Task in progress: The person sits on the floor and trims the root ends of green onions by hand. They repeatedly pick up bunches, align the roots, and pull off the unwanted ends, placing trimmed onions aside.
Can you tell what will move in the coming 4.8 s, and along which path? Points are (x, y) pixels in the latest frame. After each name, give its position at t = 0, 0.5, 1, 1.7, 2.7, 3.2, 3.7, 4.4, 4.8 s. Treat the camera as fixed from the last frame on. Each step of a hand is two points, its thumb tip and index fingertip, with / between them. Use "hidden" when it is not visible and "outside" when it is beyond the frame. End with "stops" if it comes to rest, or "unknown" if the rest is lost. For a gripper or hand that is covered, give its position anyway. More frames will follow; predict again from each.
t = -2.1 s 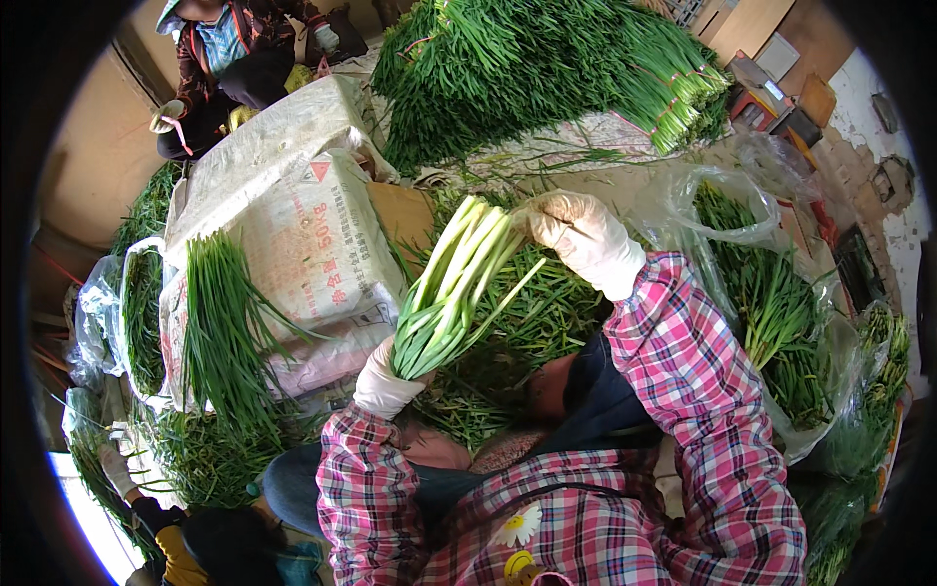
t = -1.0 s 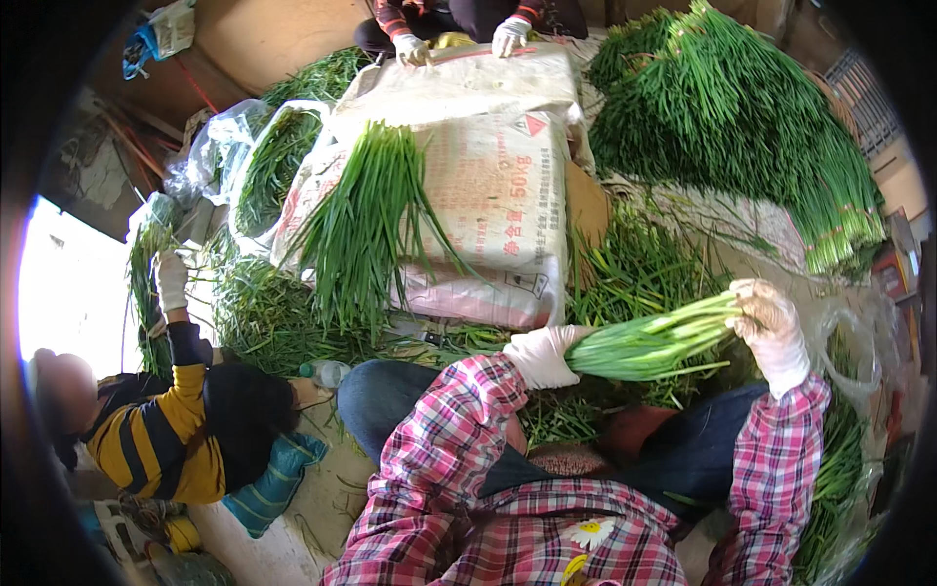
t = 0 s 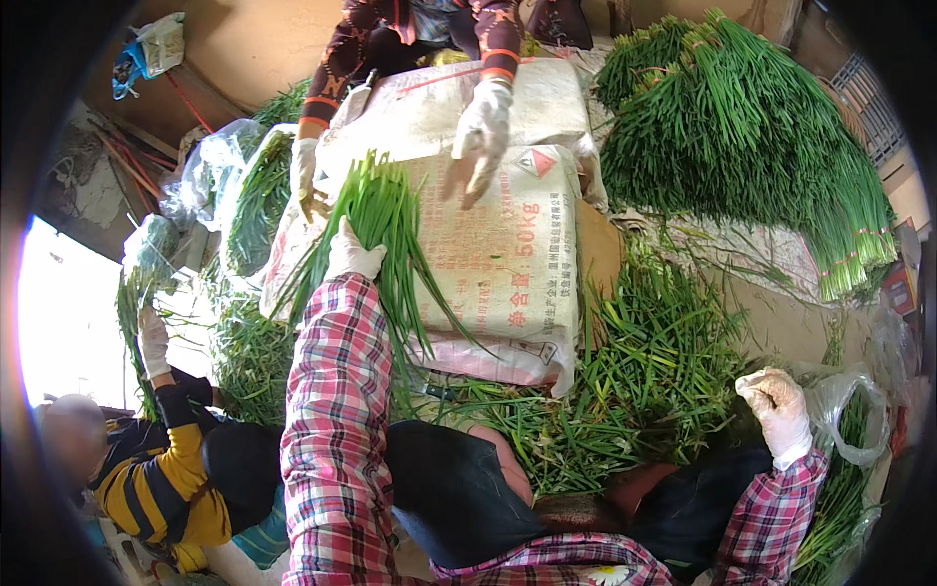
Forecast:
untrimmed green onion bunch: hidden (842, 510) (842, 510) (841, 490) hidden hidden (530, 406) (500, 361) (492, 371)
left hand: (381, 248)/(339, 219) (368, 237)/(364, 200) (531, 344)/(566, 291) (540, 414)/(578, 375) (653, 474)/(696, 429) (824, 558)/(850, 455) (461, 353)/(493, 312) (466, 330)/(509, 305) (439, 320)/(466, 301)

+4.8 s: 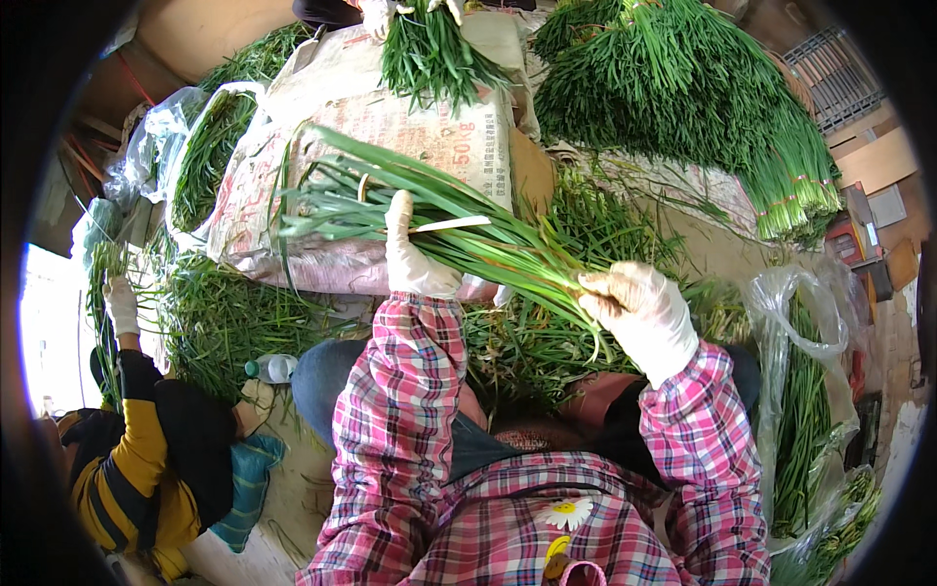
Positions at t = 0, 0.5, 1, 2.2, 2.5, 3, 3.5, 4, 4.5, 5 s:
untrimmed green onion bunch: (447, 227) (468, 195) (520, 211) (460, 72) (419, 24) (454, 53) (422, 109) (408, 132) (395, 147) (327, 129)
small handful of green onion stalks: hidden hidden hidden hidden hidden hidden (470, 266) (470, 266) (504, 263) (605, 255)
left hand: (399, 196)/(423, 185) (519, 233)/(513, 212) (550, 268)/(540, 233) (500, 131)/(488, 88) (404, 62)/(413, 33) (442, 121)/(444, 100) (439, 106)/(427, 89) (403, 99)/(387, 82) (371, 98)/(352, 84) (348, 97)/(330, 82)
right hand: (589, 301)/(592, 287) (524, 194)/(509, 160) (567, 96)/(575, 80) (485, 184)/(500, 92) (414, 81)/(435, 19) (418, 103)/(428, 71) (447, 125)/(439, 104) (460, 324)/(483, 304) (469, 285)/(479, 293) (590, 255)/(580, 249)

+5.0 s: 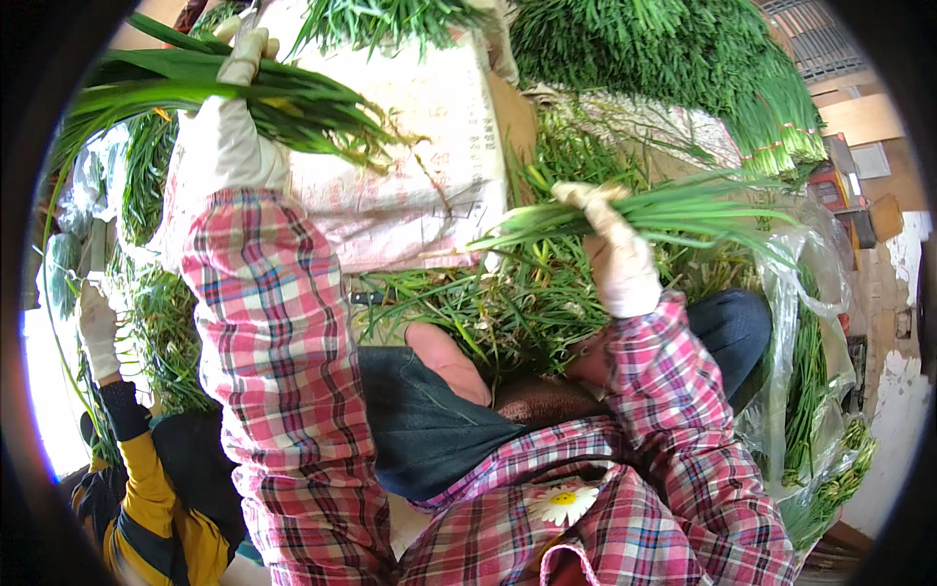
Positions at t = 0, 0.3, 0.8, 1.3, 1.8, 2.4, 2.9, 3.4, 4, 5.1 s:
untrimmed green onion bunch: (242, 91) (238, 39) (367, 10) (415, 33) (406, 77) (445, 109) (455, 157) (395, 129) (400, 146) (374, 148)
small handful of green onion stalks: (637, 215) (667, 21) hidden hidden hidden hidden hidden hidden hidden hidden
left hand: (257, 42)/(236, 31) (311, 8)/outside (388, 42)/(395, 21) (464, 57)/(476, 62) (446, 49)/(473, 50) (478, 119)/(468, 92) (428, 133)/(463, 123) (394, 97)/(417, 73) (363, 92)/(378, 68) (284, 93)/(321, 63)
right hand: (592, 206)/(577, 199) outside (409, 50)/(405, 40) (464, 79)/(450, 75) (532, 144)/(501, 64) (463, 232)/(465, 156) (517, 172)/(477, 185) (519, 173)/(495, 142) (561, 201)/(563, 148) (483, 257)/(474, 246)

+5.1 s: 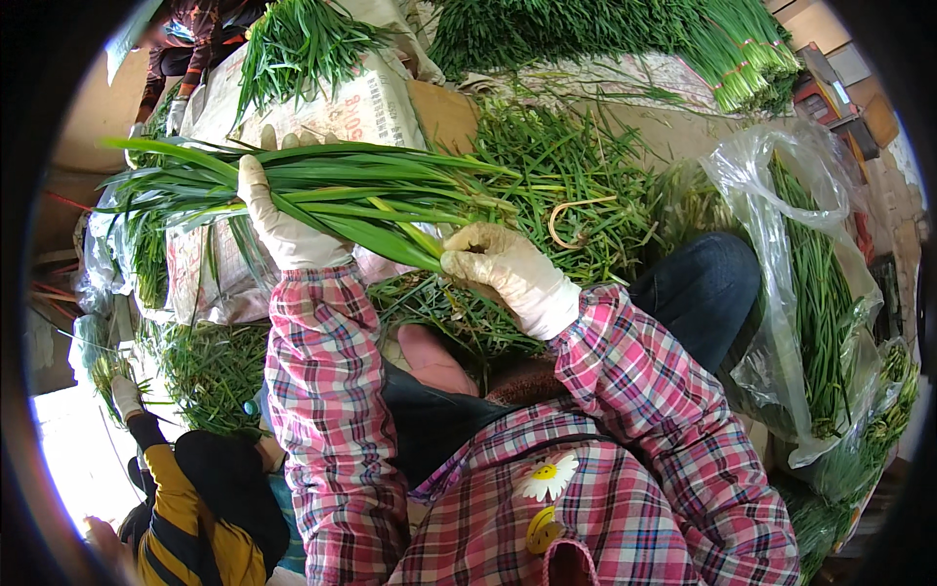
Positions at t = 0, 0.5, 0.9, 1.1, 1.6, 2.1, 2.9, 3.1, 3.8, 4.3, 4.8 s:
untrimmed green onion bunch: (329, 190) (331, 191) (334, 200) (324, 200) (227, 209) (288, 185) (294, 186) (292, 196) (258, 211) (270, 211) (275, 212)
left hand: (246, 165)/(271, 129) (250, 167)/(289, 136) (234, 190)/(270, 157) (207, 207)/(238, 163) (138, 230)/(143, 201) (208, 159)/(216, 129) (213, 169)/(225, 155) (210, 178)/(219, 168) (158, 232)/(163, 224) (172, 215)/(172, 190) (174, 214)/(179, 194)
right hand: (443, 260)/(439, 251) (462, 242)/(451, 235) (530, 232)/(493, 241) (574, 235)/(552, 225) (568, 259)/(563, 232) (457, 184)/(457, 160) (544, 148)/(510, 122) (518, 173)/(492, 158) (682, 65)/(660, 63) (479, 196)/(460, 152) (536, 157)/(528, 149)

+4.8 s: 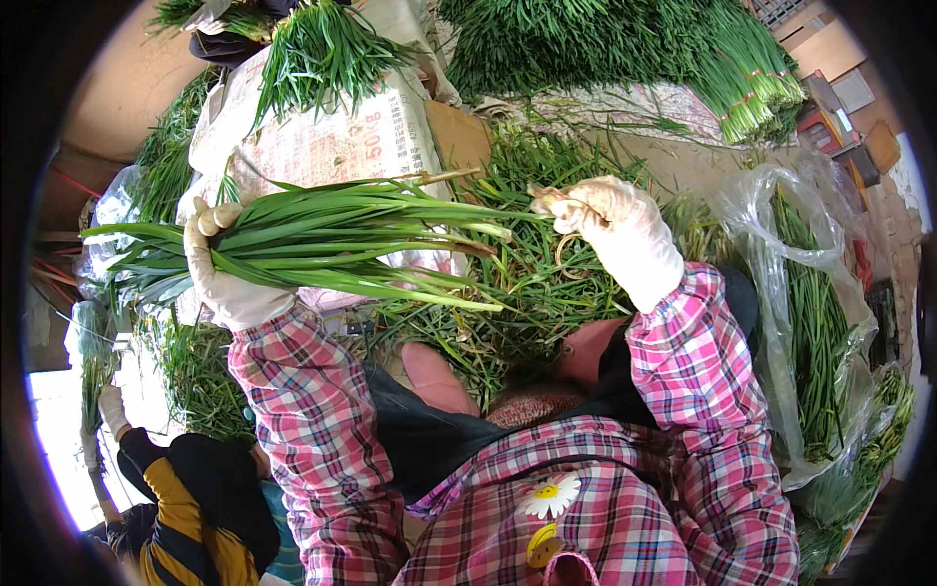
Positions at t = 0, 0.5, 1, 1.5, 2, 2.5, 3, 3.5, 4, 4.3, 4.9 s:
untrimmed green onion bunch: (300, 237) (257, 264) (229, 282) (255, 277) (280, 157) (360, 138) (313, 184) (301, 251) (321, 255) (318, 247) (293, 272)
left hand: (195, 228)/(201, 206) (148, 295)/(144, 278) (194, 326)/(202, 306) (203, 314)/(211, 288) (321, 152)/(321, 115) (348, 131)/(317, 118) (290, 144)/(292, 117) (172, 231)/(184, 150) (185, 232)/(197, 146) (189, 229)/(197, 144) (165, 293)/(144, 198)
right hand: (567, 208)/(559, 199) (660, 201)/(667, 190) (509, 216)/(487, 189) (456, 327)/(434, 252) (381, 320)/(391, 169) (384, 249)/(409, 148) (443, 209)/(428, 126) (575, 213)/(566, 159) (498, 234)/(483, 206) (522, 182)/(492, 169) (629, 187)/(622, 181)

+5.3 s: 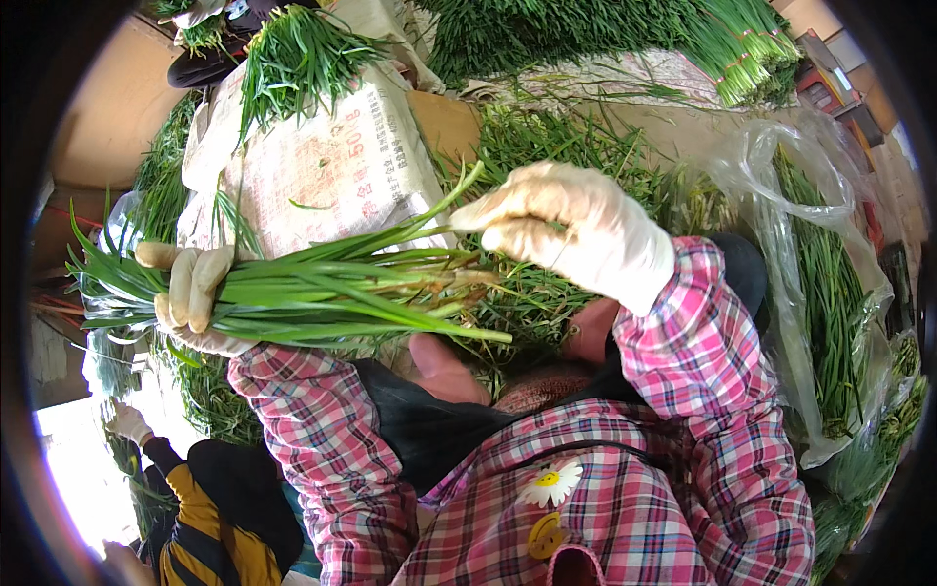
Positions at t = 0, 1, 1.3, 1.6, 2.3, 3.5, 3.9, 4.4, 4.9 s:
untrimmed green onion bunch: (278, 293) (288, 247) (281, 258) (250, 289) (268, 258) (281, 262) (283, 265) (283, 264) (260, 270)
left hand: (168, 308)/(146, 245) (233, 227)/(238, 199) (232, 234)/(227, 213) (182, 285)/(172, 261) (242, 238)/(231, 196) (236, 221)/(223, 188) (230, 224)/(215, 189) (235, 221)/(219, 193) (207, 244)/(203, 225)
right hand: (504, 246)/(486, 214) (470, 255)/(466, 226) (485, 251)/(493, 234) (552, 220)/(562, 215) (451, 254)/(438, 237) (538, 169)/(519, 163) (522, 267)/(505, 236) (479, 273)/(485, 272) (699, 254)/(664, 252)

